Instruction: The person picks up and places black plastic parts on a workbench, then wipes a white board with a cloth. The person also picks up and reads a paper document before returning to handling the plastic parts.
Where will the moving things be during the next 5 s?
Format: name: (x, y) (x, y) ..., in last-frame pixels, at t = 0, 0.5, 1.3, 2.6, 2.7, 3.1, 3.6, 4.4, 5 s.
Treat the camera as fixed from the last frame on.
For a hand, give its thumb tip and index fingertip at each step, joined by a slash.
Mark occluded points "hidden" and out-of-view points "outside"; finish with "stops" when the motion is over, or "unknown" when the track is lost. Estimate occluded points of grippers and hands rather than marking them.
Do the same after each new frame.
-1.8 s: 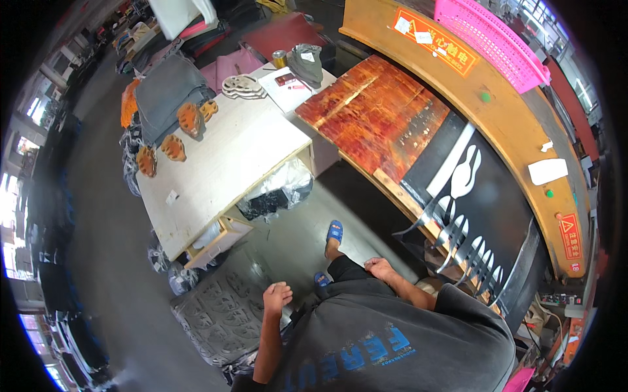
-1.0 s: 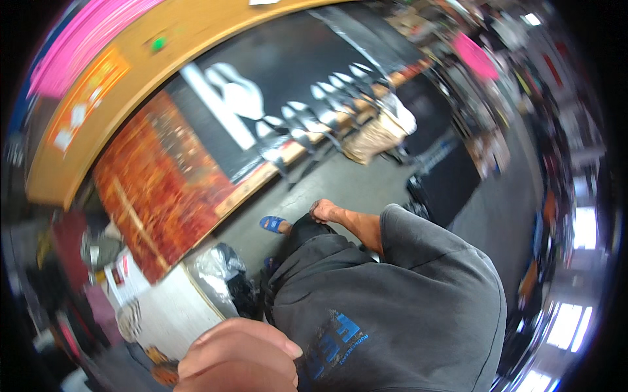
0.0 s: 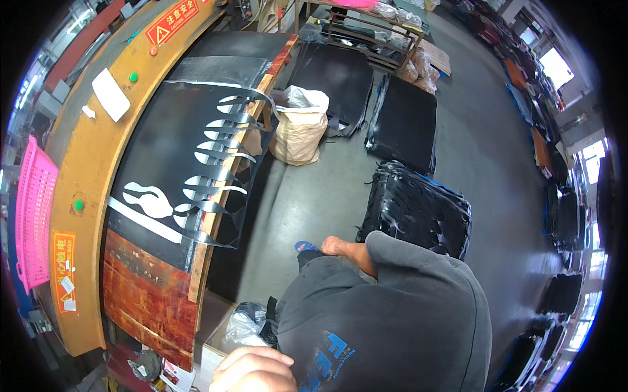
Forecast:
left hand: outside (381, 285)/(337, 322) (190, 375)/(194, 373) (274, 374)/(286, 368) (274, 374)/(287, 368) (275, 373)/(287, 368) (280, 375)/(292, 373) (275, 356)/(284, 355) (190, 237)/(202, 242)
right hand: (323, 252)/(327, 252) (271, 257)/(274, 257) (170, 289)/(168, 286) (175, 276)/(172, 270) (175, 276)/(172, 270) (175, 278)/(173, 273) (180, 291)/(179, 288) (186, 301)/(187, 300) (258, 225)/(257, 226)

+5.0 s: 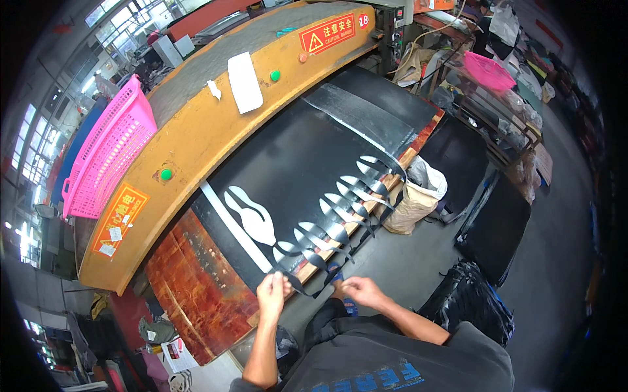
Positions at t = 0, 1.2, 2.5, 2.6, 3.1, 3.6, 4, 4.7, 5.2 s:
left hand: (277, 272)/(286, 280) (297, 221)/(286, 209) stops
right hand: (344, 288)/(342, 287) (404, 150)/(403, 148) (395, 145)/(394, 144) stops

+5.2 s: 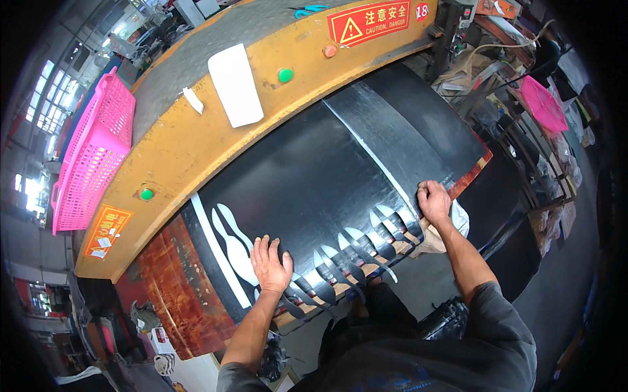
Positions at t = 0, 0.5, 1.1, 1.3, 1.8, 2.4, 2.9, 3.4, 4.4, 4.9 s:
right hand: (423, 190)/(423, 188) (423, 189)/(423, 187) (423, 188)/(423, 186) (423, 187)/(423, 185) (423, 187)/(423, 185) (423, 187)/(423, 185) (417, 180)/(416, 177) (413, 315)/(412, 315) (444, 342)/(439, 341) (449, 349)/(445, 350)

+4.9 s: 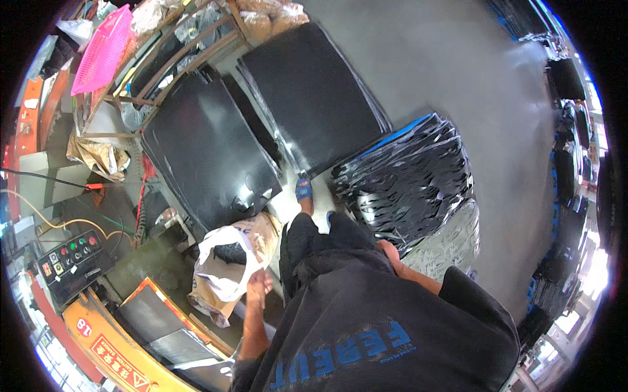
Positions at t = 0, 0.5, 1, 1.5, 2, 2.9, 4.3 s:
left hand: (260, 271)/(264, 271) (257, 269)/(262, 271) (255, 274)/(261, 274) (251, 263)/(255, 264) (242, 233)/(248, 233) (187, 171)/(195, 174) (347, 225)/(351, 221)
right hand: (376, 248)/(377, 246) (374, 236)/(371, 240) (356, 196)/(352, 199) (329, 172)/(327, 173) (287, 121)/(288, 123) (254, 93)/(255, 96) (235, 144)/(237, 144)

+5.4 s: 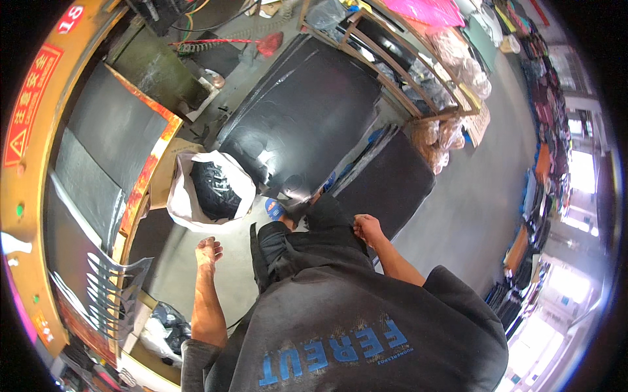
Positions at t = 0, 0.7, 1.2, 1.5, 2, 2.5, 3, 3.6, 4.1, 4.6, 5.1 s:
left hand: (213, 239)/(215, 238) (197, 251)/(198, 257) (235, 202)/(231, 203) (315, 248)/(310, 247) (192, 250)/(193, 248) (107, 252)/(104, 247) (112, 252)/(110, 249) (113, 252)/(110, 248) (113, 251)/(109, 248) (112, 273)/(107, 270) (114, 269)/(110, 266)
right hand: (355, 218)/(353, 218) (323, 261)/(319, 261) (266, 315)/(262, 313) (280, 313)/(278, 311) (315, 295)/(318, 293) (301, 265)/(299, 263) (265, 251)/(264, 251) (265, 252)/(265, 252) (264, 252)/(263, 254) (277, 273)/(276, 273) (279, 287)/(278, 289)

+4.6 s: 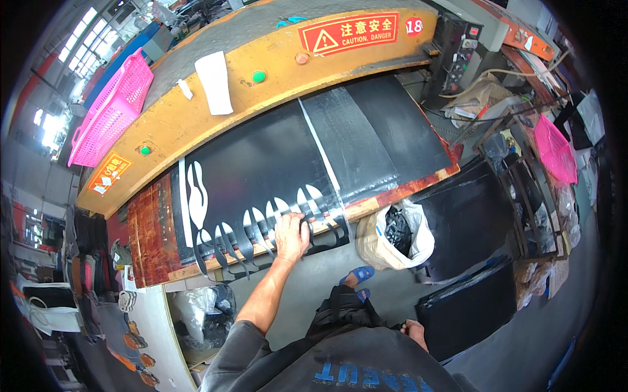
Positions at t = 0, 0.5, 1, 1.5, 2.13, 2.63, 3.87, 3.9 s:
left hand: (305, 223)/(303, 216) (305, 222)/(305, 216) (307, 224)/(307, 218) (309, 225)/(307, 218) (309, 226)/(307, 219) (299, 249)/(296, 240) (251, 369)/(255, 369) (252, 370)/(256, 369)
right hand: (408, 322)/(407, 321) (395, 336)/(393, 337) (392, 316)/(391, 316) (387, 307)/(386, 306) (386, 309)/(385, 308) (383, 299)/(381, 299) (249, 296)/(252, 296) (242, 296)/(246, 296)

